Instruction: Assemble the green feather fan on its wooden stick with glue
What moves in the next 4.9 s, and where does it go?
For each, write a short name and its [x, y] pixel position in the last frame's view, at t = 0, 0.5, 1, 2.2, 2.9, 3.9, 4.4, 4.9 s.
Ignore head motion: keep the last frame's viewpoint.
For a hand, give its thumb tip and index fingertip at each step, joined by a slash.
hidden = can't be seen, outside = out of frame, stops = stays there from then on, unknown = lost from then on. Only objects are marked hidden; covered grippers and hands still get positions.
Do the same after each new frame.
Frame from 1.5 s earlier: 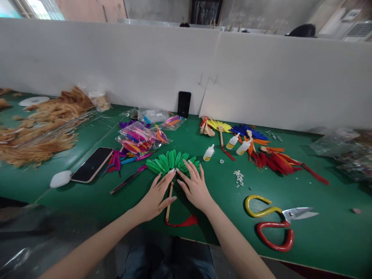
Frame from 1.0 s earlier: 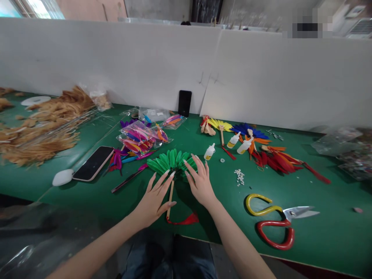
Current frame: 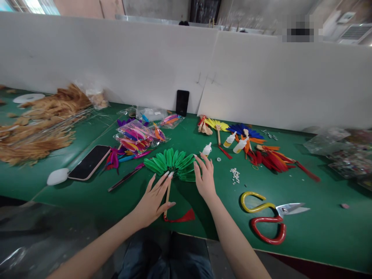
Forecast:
green feather fan on wooden stick: [171, 167] [171, 167] [171, 167] [174, 162] [177, 163] [175, 170] [177, 177] [178, 177]
left hand: [173, 202]/[173, 177] [133, 179]/[156, 165] [142, 191]/[172, 177] [167, 190]/[164, 193] [173, 200]/[177, 202] [172, 202]/[172, 214] [176, 197]/[174, 212] [179, 199]/[178, 209]
right hand: [196, 165]/[193, 156] [198, 164]/[197, 157] [170, 188]/[177, 193] [187, 204]/[183, 203] [181, 201]/[170, 187] [188, 217]/[187, 210] [192, 220]/[191, 215] [187, 223]/[191, 205]

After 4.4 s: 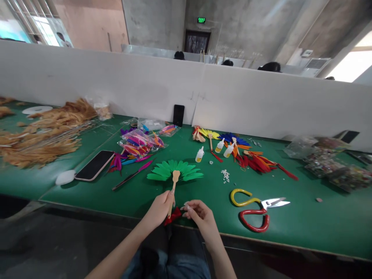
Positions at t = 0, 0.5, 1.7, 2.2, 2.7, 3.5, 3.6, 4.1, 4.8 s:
green feather fan on wooden stick: [176, 174] [176, 174] [176, 177] [175, 181] stops
left hand: [174, 190]/[173, 204] [177, 189]/[176, 200] [176, 202]/[177, 203] [176, 218]/[170, 196] [172, 227]/[169, 201] [163, 194]/[165, 187] [163, 194]/[165, 188] [161, 191]/[162, 187] [174, 183]/[172, 174]
right hand: [188, 208]/[187, 206] [184, 210]/[187, 197] [187, 209]/[189, 194] [186, 202]/[185, 191] [191, 203]/[192, 193] [221, 176]/[227, 179] [223, 175]/[226, 179] [225, 168]/[226, 177] [224, 167]/[227, 177]

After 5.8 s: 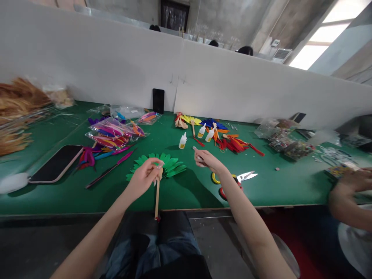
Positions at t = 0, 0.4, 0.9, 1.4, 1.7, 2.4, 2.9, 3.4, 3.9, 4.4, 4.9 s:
left hand: [161, 166]/[163, 165] [176, 150]/[175, 154] [166, 147]/[162, 152] [161, 142]/[153, 152] [162, 142]/[156, 151] [165, 149]/[161, 155] [158, 139]/[153, 148] [157, 140]/[154, 147] [130, 142]/[130, 152] [114, 154]/[119, 165] [112, 155]/[118, 166]
right hand: [194, 148]/[201, 159] [172, 146]/[181, 157] [162, 141]/[173, 152] [164, 141]/[172, 153] [168, 138]/[175, 151] [167, 141]/[174, 155] [167, 143]/[170, 148] [169, 144]/[169, 147] [196, 137]/[194, 137] [202, 142]/[199, 145] [192, 143]/[192, 143]

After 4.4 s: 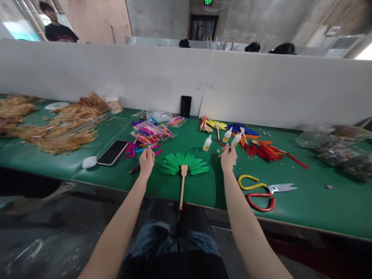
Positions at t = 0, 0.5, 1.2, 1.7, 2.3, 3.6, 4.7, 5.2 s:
small glue bottle with yellow label: [208, 143] [208, 143] [205, 145] [197, 158] [193, 154] [191, 156] stops
left hand: [150, 148]/[153, 157] [149, 148]/[153, 157] [155, 150]/[157, 159] [160, 150]/[163, 157] [187, 135]/[187, 143] stops
right hand: [227, 144]/[223, 148] [216, 145]/[217, 145] [202, 148]/[204, 141] [194, 157]/[197, 159] [186, 157]/[191, 157] [184, 159]/[190, 159] [181, 160]/[188, 161] [180, 159]/[186, 155]

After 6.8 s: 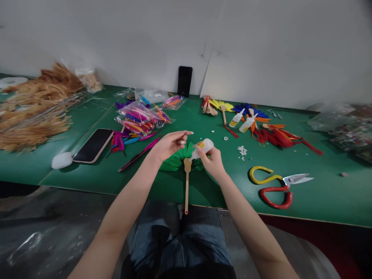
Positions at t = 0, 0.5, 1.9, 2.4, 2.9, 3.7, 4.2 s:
small glue bottle with yellow label: [202, 148] [202, 149] [197, 149] stops
left hand: [186, 133]/[191, 133] [184, 132]/[186, 133] [192, 154]/[196, 141] [192, 150]/[198, 140] [198, 155]/[199, 141] [200, 162]/[205, 149] [200, 160]/[202, 147]
right hand: [195, 148]/[195, 152] [195, 150]/[198, 157] [191, 154]/[192, 150] [193, 154]/[192, 151] [191, 154]/[197, 156] stops

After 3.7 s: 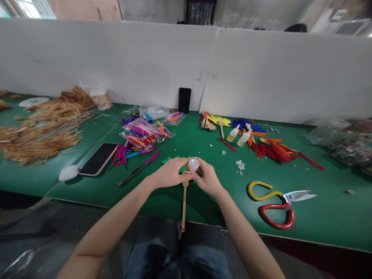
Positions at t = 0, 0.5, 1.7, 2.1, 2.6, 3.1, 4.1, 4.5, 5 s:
left hand: [196, 176]/[201, 164] [196, 174]/[199, 162] [193, 176]/[193, 151] [165, 191]/[169, 180] [184, 218]/[192, 205] [184, 216]/[193, 204] [184, 216]/[193, 204] [184, 216]/[193, 204] [186, 180]/[182, 156]
right hand: [188, 171]/[189, 167] [189, 171]/[189, 165] [189, 169]/[196, 169] [190, 168]/[199, 169] [187, 172]/[197, 172] stops

